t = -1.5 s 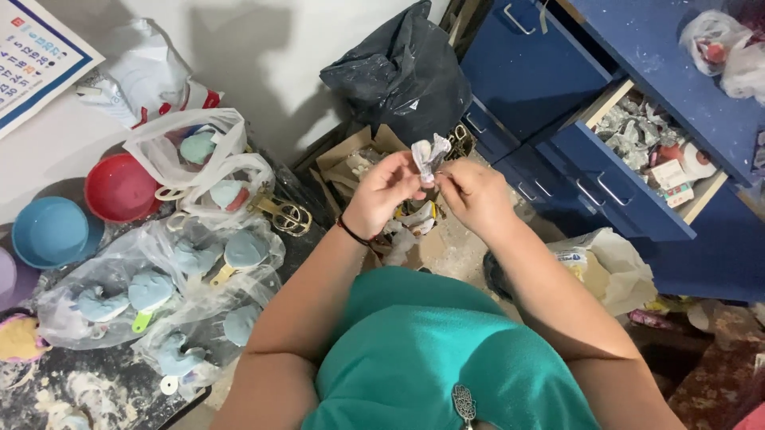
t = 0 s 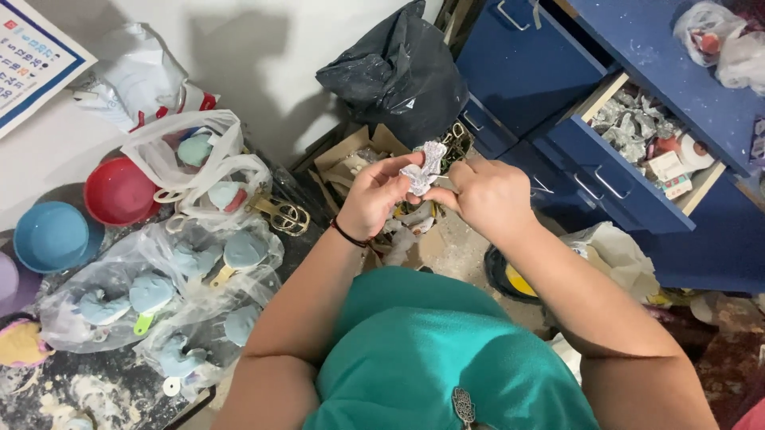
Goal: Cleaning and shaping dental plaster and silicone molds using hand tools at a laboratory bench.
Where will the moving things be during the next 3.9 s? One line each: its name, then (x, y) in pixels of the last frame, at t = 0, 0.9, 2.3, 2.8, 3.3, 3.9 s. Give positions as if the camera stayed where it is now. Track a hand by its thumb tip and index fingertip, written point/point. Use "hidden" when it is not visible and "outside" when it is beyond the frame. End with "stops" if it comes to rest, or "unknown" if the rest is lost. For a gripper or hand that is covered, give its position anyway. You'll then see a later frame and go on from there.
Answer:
metal dental impression tray: (424, 168) (447, 175) (403, 184) (444, 186) hidden hidden
small scraping knife: (445, 177) hidden (448, 193) (488, 194) (590, 179) (433, 181)
left hand: (408, 180)/(416, 161) (442, 189)/(436, 164) (415, 185)/(406, 176) (436, 202)/(425, 172) (418, 206)/(426, 204) (331, 268)/(342, 245)
right hand: (427, 194)/(459, 186) (455, 187)/(462, 198) (425, 195)/(434, 198) (469, 185)/(479, 197) (602, 144)/(590, 147) (425, 197)/(451, 197)

